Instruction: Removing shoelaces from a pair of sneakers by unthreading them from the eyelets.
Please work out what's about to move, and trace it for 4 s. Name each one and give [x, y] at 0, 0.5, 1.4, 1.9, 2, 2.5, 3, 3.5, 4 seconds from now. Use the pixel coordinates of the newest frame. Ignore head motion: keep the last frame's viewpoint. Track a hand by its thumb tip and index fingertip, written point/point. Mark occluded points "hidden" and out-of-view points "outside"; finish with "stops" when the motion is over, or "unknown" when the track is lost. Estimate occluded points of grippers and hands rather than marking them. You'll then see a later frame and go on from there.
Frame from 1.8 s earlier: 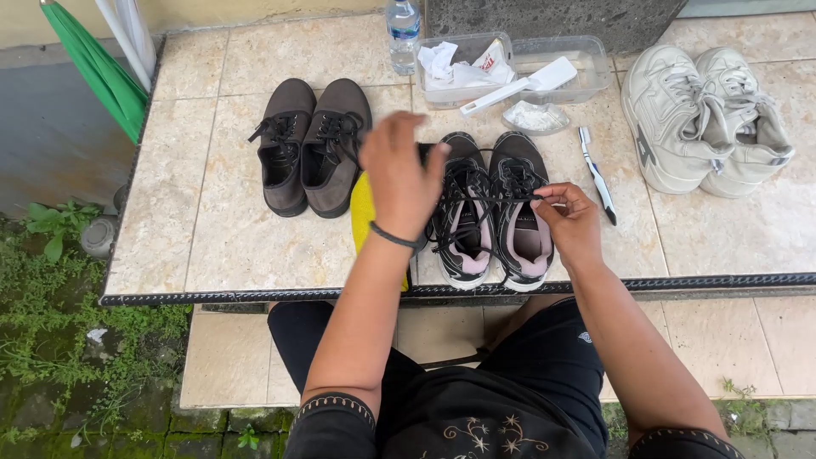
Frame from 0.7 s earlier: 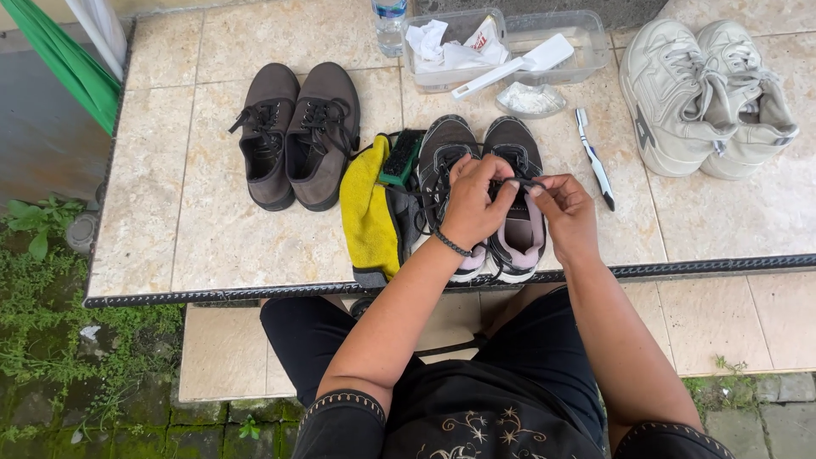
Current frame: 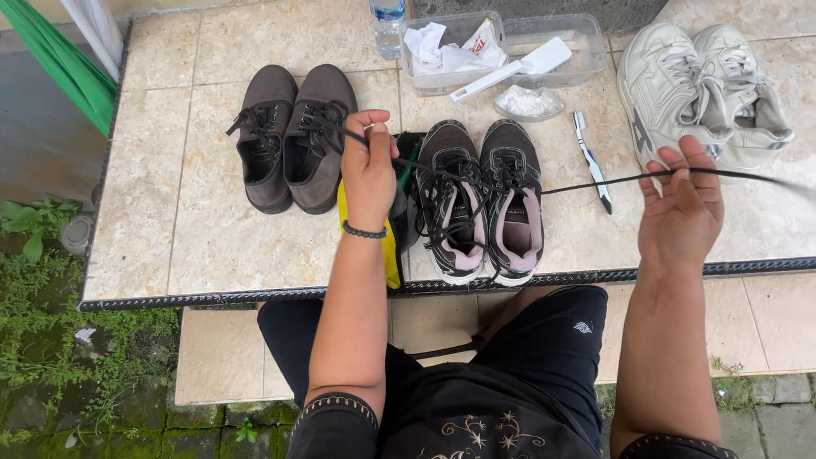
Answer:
black shoelace: [513, 182] [521, 187] [527, 187] [537, 182] [541, 179] [537, 182] [530, 187] stops
left hand: [376, 126]/[387, 122] [518, 204]/[517, 174] [528, 186]/[516, 191] [521, 194]/[516, 193] [522, 193]/[516, 192] [524, 198]/[515, 194] [526, 189]/[517, 189] [522, 181]/[515, 182] [527, 193]/[527, 185]
right hand: [680, 170]/[686, 143] [522, 215]/[554, 159] [526, 202]/[540, 194] [621, 164]/[634, 158] [678, 135]/[693, 142] [549, 181]/[572, 142] [523, 198]/[537, 195] stops

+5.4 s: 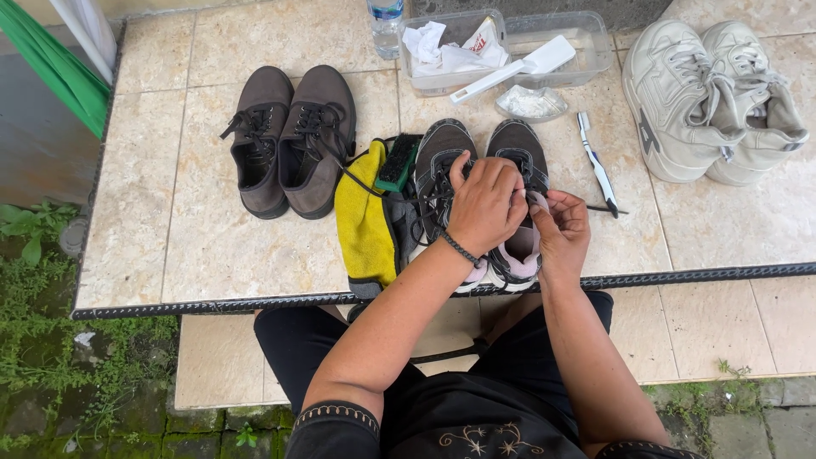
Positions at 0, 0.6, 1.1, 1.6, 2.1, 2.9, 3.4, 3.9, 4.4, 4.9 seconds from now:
left hand: [521, 188]/[515, 191] [484, 170]/[480, 172] [526, 193]/[524, 194] [528, 194]/[523, 196] [535, 197]/[524, 200] [521, 190]/[520, 199] [529, 194]/[526, 200] [528, 200]/[532, 189] [520, 201]/[518, 200] [526, 199]/[523, 202]

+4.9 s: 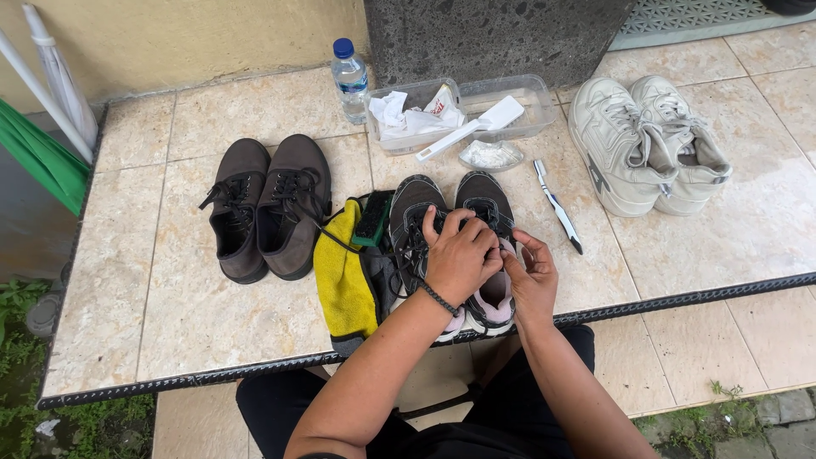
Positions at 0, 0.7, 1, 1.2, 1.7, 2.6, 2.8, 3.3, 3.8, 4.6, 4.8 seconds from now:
black shoelace: [491, 224] [492, 224] [489, 224] [484, 227] [484, 231] [492, 231] [486, 231] [492, 232] [488, 231] [492, 234] [506, 234]
left hand: [493, 245]/[490, 248] [496, 251]/[490, 251] [495, 250]/[487, 250] [479, 238]/[478, 242] [479, 250]/[470, 242] [480, 246]/[470, 244] stops
right hand: [498, 253]/[515, 234] [496, 253]/[513, 238] [501, 250]/[509, 242] [502, 249]/[510, 241] [495, 253]/[497, 231] [508, 229]/[514, 218] [485, 247]/[483, 238] [500, 237]/[502, 234] [491, 253]/[492, 231] [501, 241]/[507, 239] [538, 223]/[544, 224]

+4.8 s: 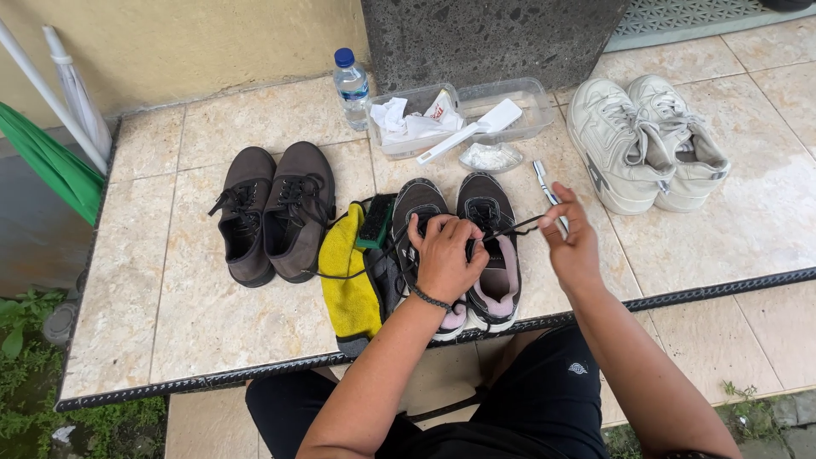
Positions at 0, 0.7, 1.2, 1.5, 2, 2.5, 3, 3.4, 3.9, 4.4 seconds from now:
black sneaker with pink lining: [488, 251] [489, 249] [489, 251] [490, 250] [488, 248] [499, 238] stops
black shoelace: [504, 229] [488, 227] [506, 229] [490, 216] [490, 216] [490, 216] [490, 216] [488, 218] [490, 224] [498, 218]
left hand: [480, 246]/[477, 240] [479, 246]/[476, 240] [485, 250]/[480, 236] [479, 249]/[479, 234] [480, 249]/[469, 243] [475, 242]/[466, 243] [501, 264]/[486, 243] [492, 265]/[489, 243] [491, 251]/[485, 250] [499, 237]/[492, 238]
right hand: [538, 220]/[543, 221] [486, 252]/[489, 245] [523, 227]/[541, 192] [494, 261]/[486, 228] [501, 251]/[497, 228] [516, 251]/[529, 241] [504, 240]/[518, 229] [503, 243]/[519, 237] stops

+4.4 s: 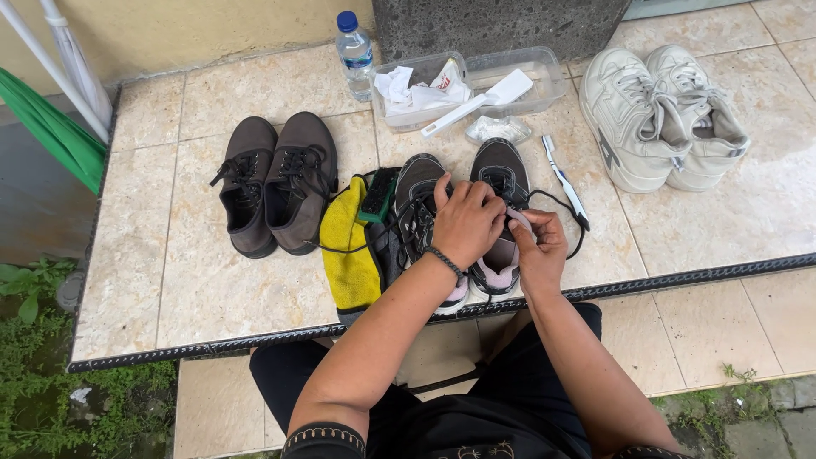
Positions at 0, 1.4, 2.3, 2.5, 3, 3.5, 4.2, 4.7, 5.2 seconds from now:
left hand: [504, 214]/[496, 214] [500, 207]/[498, 201] [496, 211]/[492, 204] [499, 213]/[496, 213] [473, 202]/[464, 206] [499, 216]/[495, 217] [464, 189]/[459, 192] [488, 219]/[482, 205] [486, 218]/[481, 206]
right hand: [509, 222]/[521, 217] [511, 220]/[521, 212] [511, 220]/[522, 211] [510, 221]/[521, 212] [512, 221]/[524, 213] [512, 221]/[523, 213] [513, 220]/[525, 211] [512, 224]/[516, 195] [510, 199]/[510, 197]

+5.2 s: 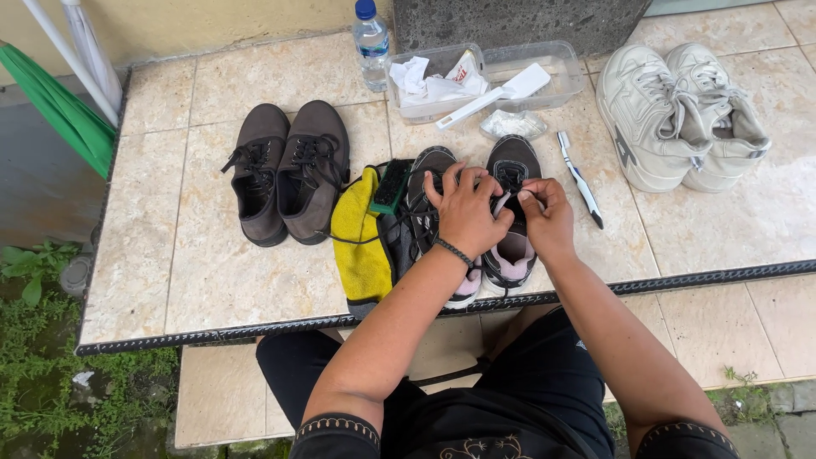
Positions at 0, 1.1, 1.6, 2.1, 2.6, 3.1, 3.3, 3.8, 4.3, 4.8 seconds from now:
black shoelace: [514, 186] [509, 189] [523, 188] [507, 190] [496, 189] [511, 191] [518, 191] [525, 184] [508, 191] [520, 189]
left hand: [500, 210]/[496, 198] [502, 204]/[495, 198] [500, 203]/[493, 198] [494, 194]/[488, 198] [459, 182]/[451, 201] [509, 202]/[502, 196] [506, 202]/[496, 201] stops
right hand: [525, 192]/[525, 190] [514, 203]/[514, 192] [563, 189]/[561, 186] [505, 207]/[512, 195] [506, 202]/[508, 199] [516, 201]/[515, 199] [532, 195]/[533, 196] [540, 182]/[559, 167] [515, 201]/[510, 194] [540, 191]/[542, 186]

